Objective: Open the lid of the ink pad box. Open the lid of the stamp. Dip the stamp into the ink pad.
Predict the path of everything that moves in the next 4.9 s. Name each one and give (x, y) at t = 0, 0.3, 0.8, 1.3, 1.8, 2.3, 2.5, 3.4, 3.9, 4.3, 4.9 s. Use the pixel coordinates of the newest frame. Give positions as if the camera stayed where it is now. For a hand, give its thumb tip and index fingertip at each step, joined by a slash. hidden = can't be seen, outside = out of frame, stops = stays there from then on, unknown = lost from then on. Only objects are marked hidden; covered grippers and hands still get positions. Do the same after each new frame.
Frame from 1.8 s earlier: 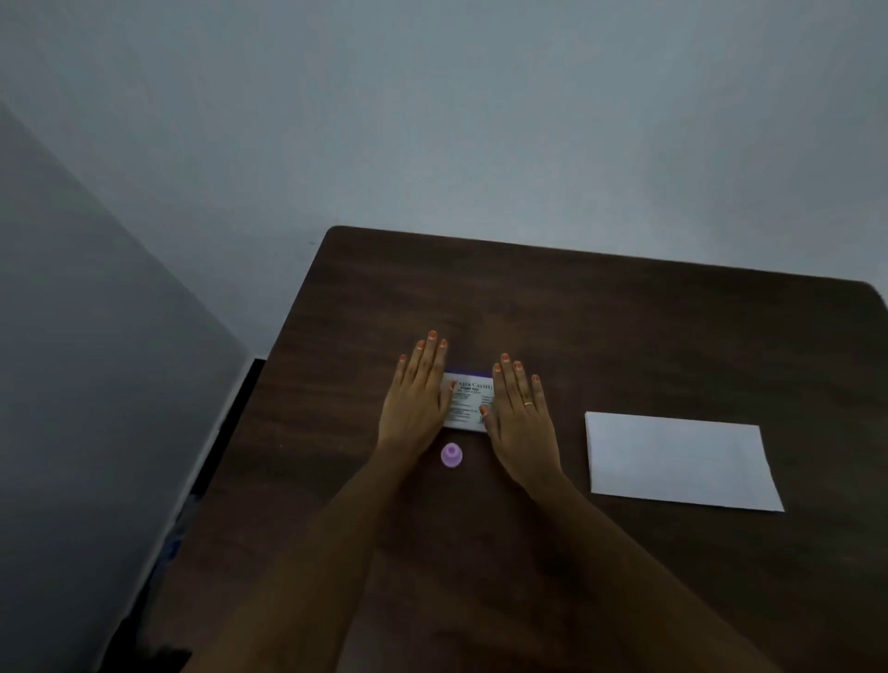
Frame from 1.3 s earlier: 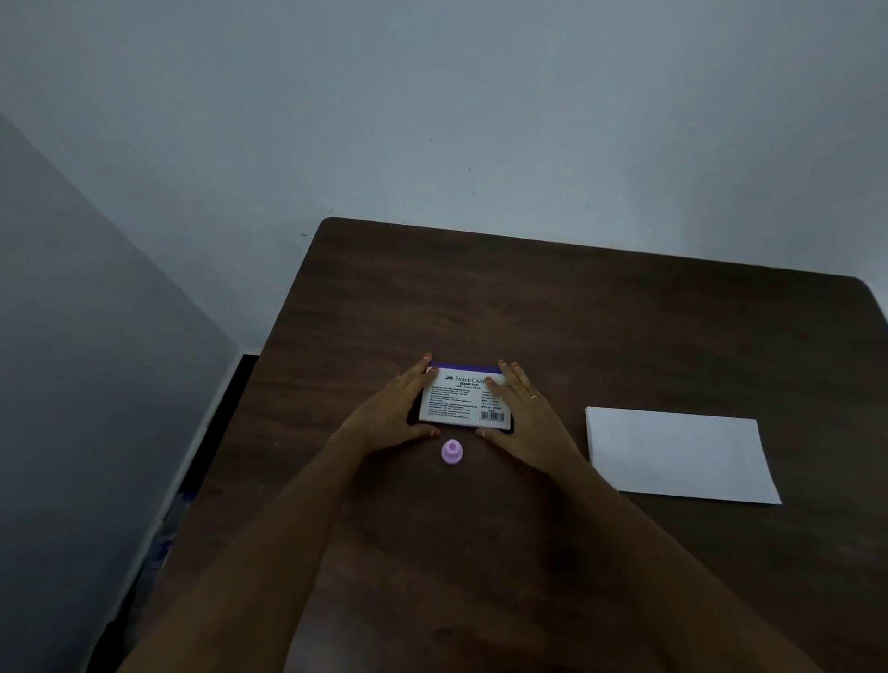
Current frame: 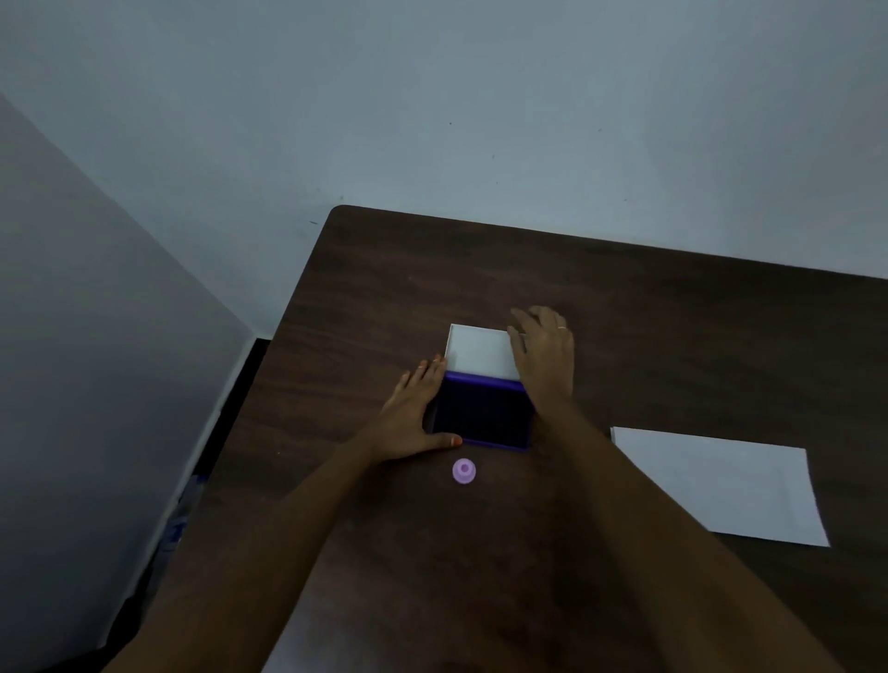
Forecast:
small pink stamp: (463, 470) (463, 470) (469, 473) (494, 462) (538, 436) (513, 418) (483, 400) (468, 403) (466, 408) (505, 389) (544, 403)
round yellow smiley stamp cap: hidden hidden hidden (479, 461) (481, 484) stops
left hand: (462, 435)/(443, 353) (440, 409)/(430, 363) (434, 465)/(438, 441) (486, 478)/(482, 451) (484, 493)/(486, 468) (468, 464)/(450, 421) (471, 441)/(433, 375) (475, 438)/(440, 376) (475, 446)/(441, 381) (467, 432)/(436, 373) (483, 427)/(491, 392)
right hand: (517, 329)/(520, 312) (477, 420)/(473, 412) (461, 475)/(465, 461) (498, 460)/(488, 452) (539, 445)/(525, 423) (506, 417)/(514, 402) (484, 395)/(483, 390) (466, 405)/(469, 389) (463, 409)/(463, 399) (504, 389)/(502, 381) (551, 404)/(543, 393)

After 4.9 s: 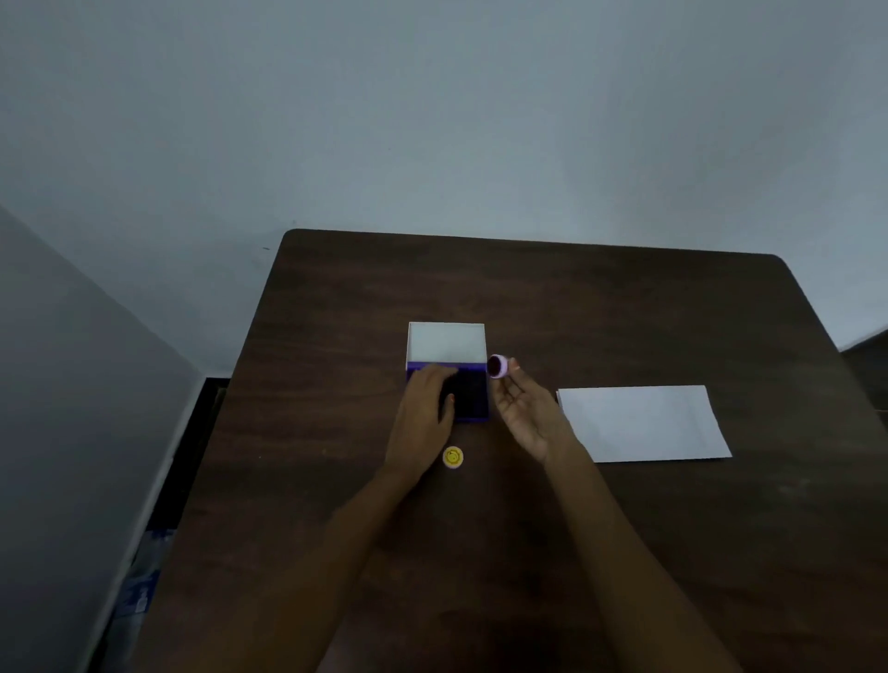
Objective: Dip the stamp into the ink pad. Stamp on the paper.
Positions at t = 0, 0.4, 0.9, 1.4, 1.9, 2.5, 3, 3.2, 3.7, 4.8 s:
small pink stamp: (499, 366) (609, 366) (607, 388) (584, 398) (574, 400) (576, 401) (579, 402) (607, 394) (635, 383) (586, 381)
left hand: (451, 398)/(455, 367) (580, 446)/(561, 396) (604, 446)/(567, 389) (600, 451)/(570, 393) (598, 451)/(568, 394) (600, 455)/(562, 399) (599, 453)/(565, 393) (603, 444)/(562, 388) (604, 444)/(560, 389) (524, 429)/(512, 398)
right hand: (505, 365)/(498, 359) (615, 366)/(605, 359) (608, 380)/(605, 386) (580, 394)/(588, 391) (572, 395)/(578, 399) (573, 403)/(573, 404) (576, 394)/(585, 399) (601, 388)/(610, 391) (641, 382)/(632, 385) (596, 379)/(585, 378)

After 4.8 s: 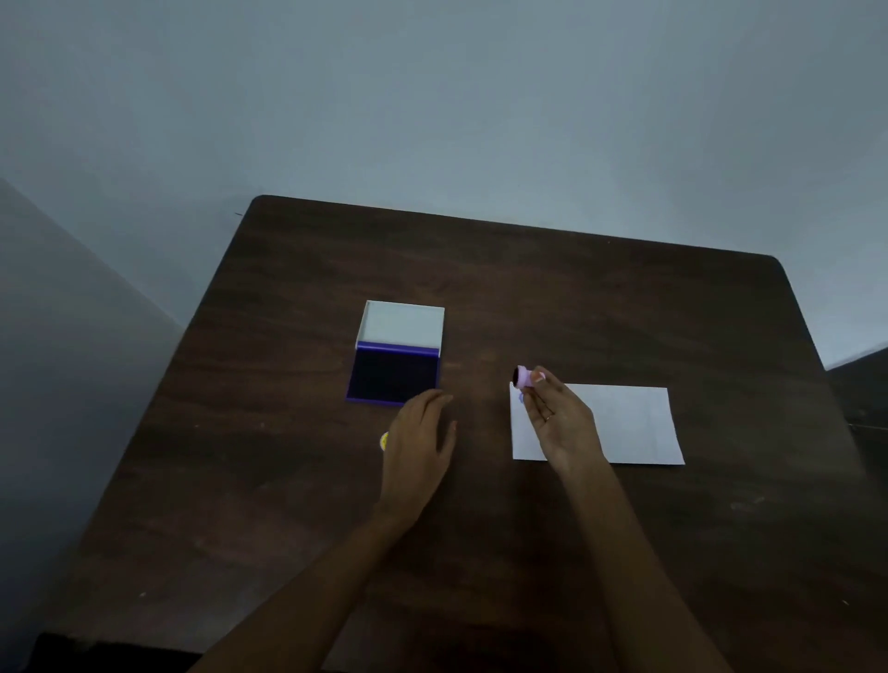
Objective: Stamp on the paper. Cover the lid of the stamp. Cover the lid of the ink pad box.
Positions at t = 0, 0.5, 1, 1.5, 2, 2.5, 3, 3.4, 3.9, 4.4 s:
small pink stamp: (526, 377) (430, 420) (412, 426) (406, 431) (407, 421) (399, 429) (388, 442) stops
round yellow smiley stamp cap: (384, 441) (387, 445) (379, 439) (386, 436) (392, 424) (387, 436) hidden hidden hidden hidden
left hand: (454, 424)/(446, 391) (395, 455)/(394, 418) (375, 435)/(384, 427) (381, 435)/(390, 425) (396, 424)/(401, 413) (381, 428)/(381, 420) (338, 399)/(345, 387) (335, 358)/(332, 336) (351, 321)/(349, 315) (344, 316)/(345, 311)
right hand: (532, 377)/(527, 375) (430, 421)/(434, 407) (416, 430)/(415, 415) (400, 430)/(408, 419) (396, 421)/(413, 407) (389, 431)/(402, 419) (377, 451)/(386, 430) (446, 367)/(445, 362) (427, 328)/(438, 317) (434, 318)/(438, 309)

